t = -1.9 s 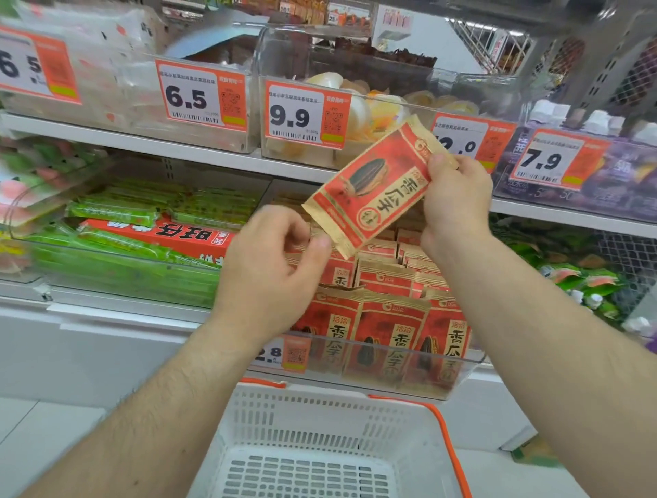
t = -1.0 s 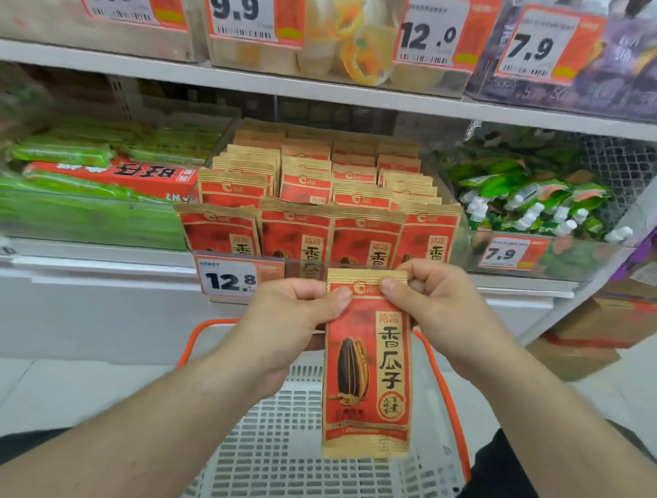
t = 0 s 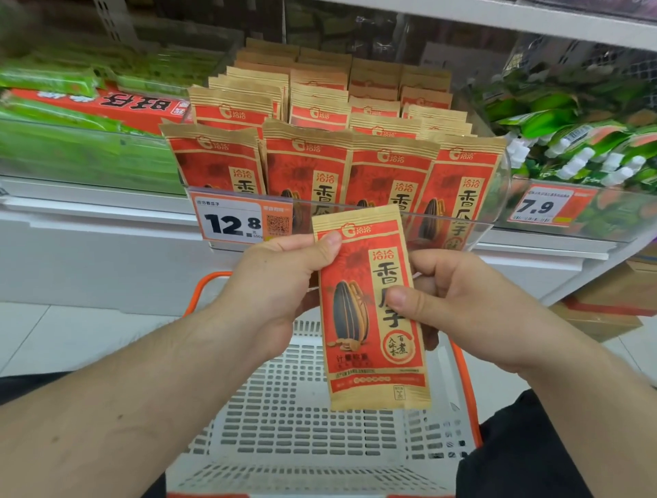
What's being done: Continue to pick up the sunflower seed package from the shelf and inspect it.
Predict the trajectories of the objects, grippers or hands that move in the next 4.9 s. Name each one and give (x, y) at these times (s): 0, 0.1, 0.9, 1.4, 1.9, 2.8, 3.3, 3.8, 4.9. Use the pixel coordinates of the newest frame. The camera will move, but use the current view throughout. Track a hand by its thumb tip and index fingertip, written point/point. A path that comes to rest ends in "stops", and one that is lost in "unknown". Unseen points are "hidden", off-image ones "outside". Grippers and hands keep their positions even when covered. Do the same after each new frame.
red and tan sunflower seed packet: (370, 308) (370, 309) (364, 322) (372, 338) (369, 326) (369, 307) (378, 309) (381, 316) (363, 313)
left hand: (343, 236)/(345, 243) (343, 237)/(342, 243) (379, 272)/(368, 283) (385, 290)/(388, 291) (370, 276)/(376, 279) (359, 250)/(383, 262) (358, 256)/(371, 270) (348, 269)/(346, 281) (324, 268)/(336, 273)
right hand: (388, 293)/(370, 291) (389, 291)/(370, 288) (355, 306)/(339, 290) (385, 266)/(381, 292) (377, 319)/(357, 278) (370, 335)/(374, 237) (338, 343)/(376, 223) (408, 244)/(386, 272) (384, 357)/(361, 308)

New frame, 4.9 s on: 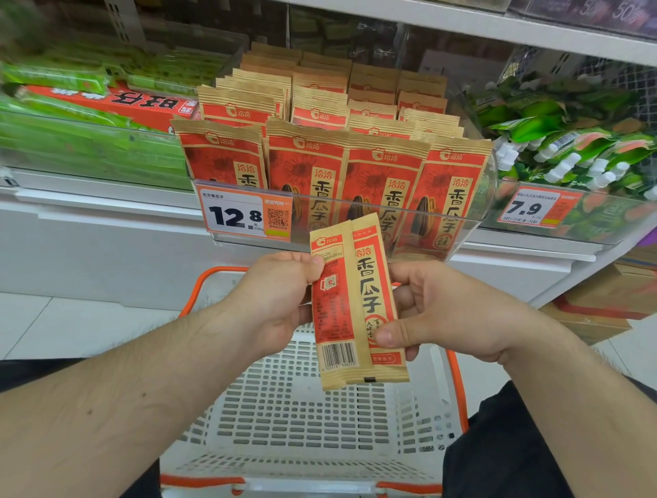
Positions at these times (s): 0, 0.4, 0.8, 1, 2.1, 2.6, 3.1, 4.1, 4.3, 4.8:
red and tan sunflower seed packet: (356, 302) (347, 296) (343, 299) (348, 309) (354, 309) (354, 315) (354, 301) (362, 298) (364, 296) (402, 240)
left hand: (320, 259)/(332, 264) (333, 253)/(323, 256) (367, 251)/(326, 265) (365, 263)/(335, 273) (347, 260)/(347, 270) (341, 270)/(344, 277) (369, 299)/(350, 293) (356, 268)/(359, 253) (340, 233)/(356, 247) (386, 328)/(374, 212)
right hand: (375, 341)/(354, 297) (361, 355)/(337, 278) (337, 360)/(329, 285) (347, 294)/(341, 301) (374, 360)/(330, 284) (382, 368)/(321, 281) (382, 258)/(353, 285) (365, 293)/(352, 277) (368, 292)/(360, 291) (427, 220)/(404, 238)

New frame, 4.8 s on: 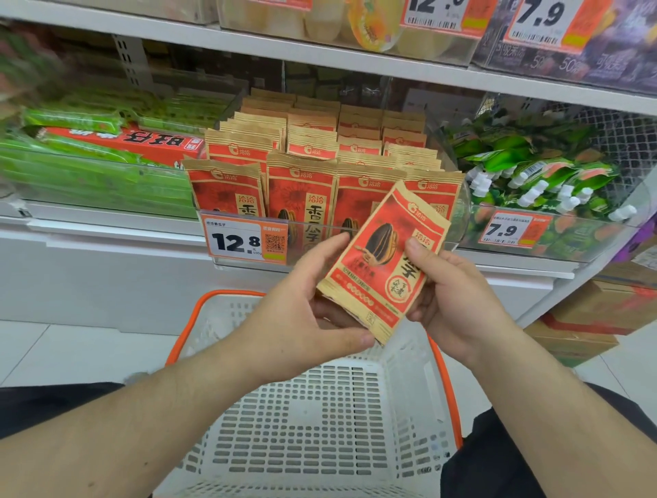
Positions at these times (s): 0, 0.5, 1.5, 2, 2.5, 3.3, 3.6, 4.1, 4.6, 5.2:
red and tan sunflower seed packet: (385, 261) (399, 224) (312, 141) (306, 168) hidden hidden hidden hidden hidden hidden
red and tan sunflower seed packet: hidden hidden hidden hidden (317, 167) (313, 120) (371, 88) (376, 271) (356, 318) (339, 319)
left hand: (373, 341)/(359, 237) (354, 286)/(345, 210) (301, 167)/(307, 165) (299, 173)/(306, 158) (295, 184)/(298, 181) (289, 190)/(296, 176) (284, 198)/(292, 179) (325, 190)/(330, 179) (332, 254)/(344, 266) (315, 257)/(325, 258)
right hand: (406, 243)/(388, 259) (420, 213)/(409, 224) (322, 148)/(320, 147) (315, 172)/(326, 161) (310, 151)/(329, 149) (325, 57)/(331, 74) (443, 5)/(431, 20) (378, 172)/(381, 193) (372, 232)/(361, 255) (355, 262)/(362, 291)

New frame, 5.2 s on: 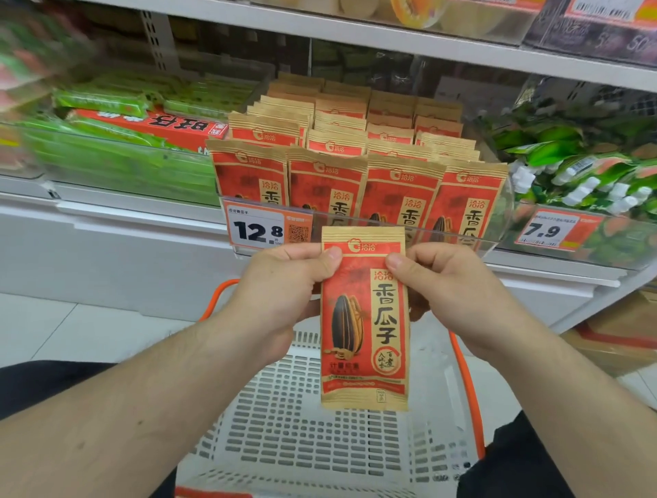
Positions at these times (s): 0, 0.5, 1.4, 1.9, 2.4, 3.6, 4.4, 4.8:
red and tan sunflower seed packet: (364, 318) (357, 307) (353, 308) (349, 327) (367, 350) (356, 336) (356, 324) (355, 322)
left hand: (341, 250)/(352, 252) (328, 246)/(328, 243) (322, 255)/(326, 261) (359, 279)/(337, 279) (388, 302)/(366, 291) (354, 273)/(354, 290) (340, 267)/(341, 282) (338, 264)/(340, 281)
right hand: (384, 258)/(390, 289) (376, 294)/(372, 305) (375, 365)/(355, 285) (348, 343)/(341, 302) (378, 279)/(377, 303) (365, 339)/(353, 297) (381, 392)/(342, 326) (388, 403)/(331, 325)

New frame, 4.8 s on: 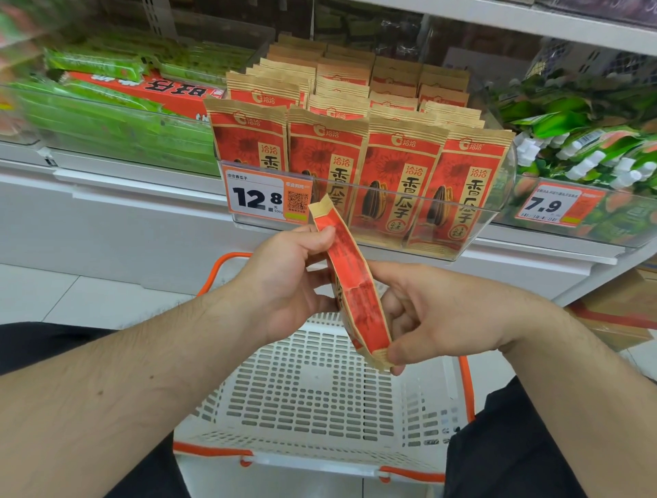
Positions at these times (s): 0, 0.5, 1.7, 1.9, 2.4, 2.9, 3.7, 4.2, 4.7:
red and tan sunflower seed packet: (352, 285) (360, 278) (358, 284) (353, 280) (352, 279) (352, 273) (360, 296) (359, 297) (355, 288)
left hand: (336, 230)/(338, 245) (334, 220)/(353, 225) (336, 230)/(353, 235) (329, 227)/(346, 231) (325, 229)/(340, 232) (327, 235)/(338, 244) (373, 255)/(363, 262) (363, 256)/(363, 262) (356, 246)/(355, 256)
right hand: (383, 362)/(329, 288) (359, 291)/(352, 257) (379, 239)/(368, 273) (371, 255)/(368, 287) (367, 273)/(366, 290) (360, 312)/(349, 262) (369, 241)/(373, 281) (367, 267)/(374, 280) (367, 317)/(362, 284)

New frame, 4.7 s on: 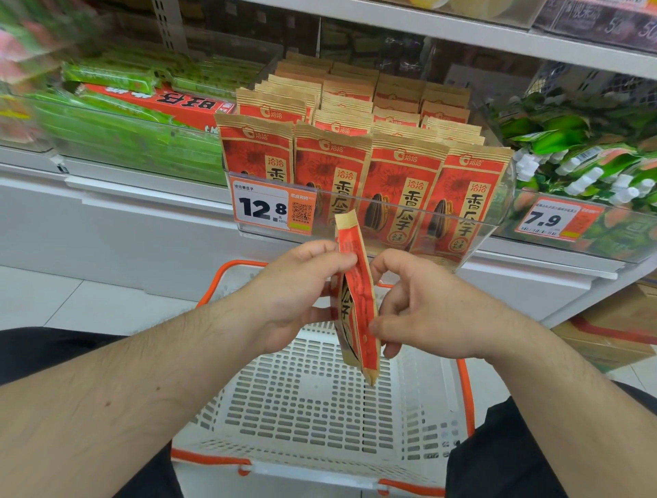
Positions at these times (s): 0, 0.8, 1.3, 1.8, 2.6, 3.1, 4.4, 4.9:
red and tan sunflower seed packet: (356, 298) (353, 293) (378, 265) (378, 267) (445, 35) (346, 102) hidden hidden
red and tan sunflower seed packet: (330, 185) (330, 185) (330, 185) (330, 185) (330, 185) (330, 185) (330, 140) (367, 95)
left hand: (358, 257)/(357, 267) (344, 248)/(361, 246) (357, 266)/(358, 265) (358, 266)/(354, 266) (359, 78)/(346, 33) (325, 134)/(331, 136) (316, 124)/(313, 50) (318, 17)/outside
right hand: (368, 328)/(364, 294) (354, 328)/(353, 248) (360, 270)/(383, 240) (417, 206)/(385, 243) (496, 26)/(479, 23) (365, 92)/(359, 95) (341, 96)/(349, 105) outside

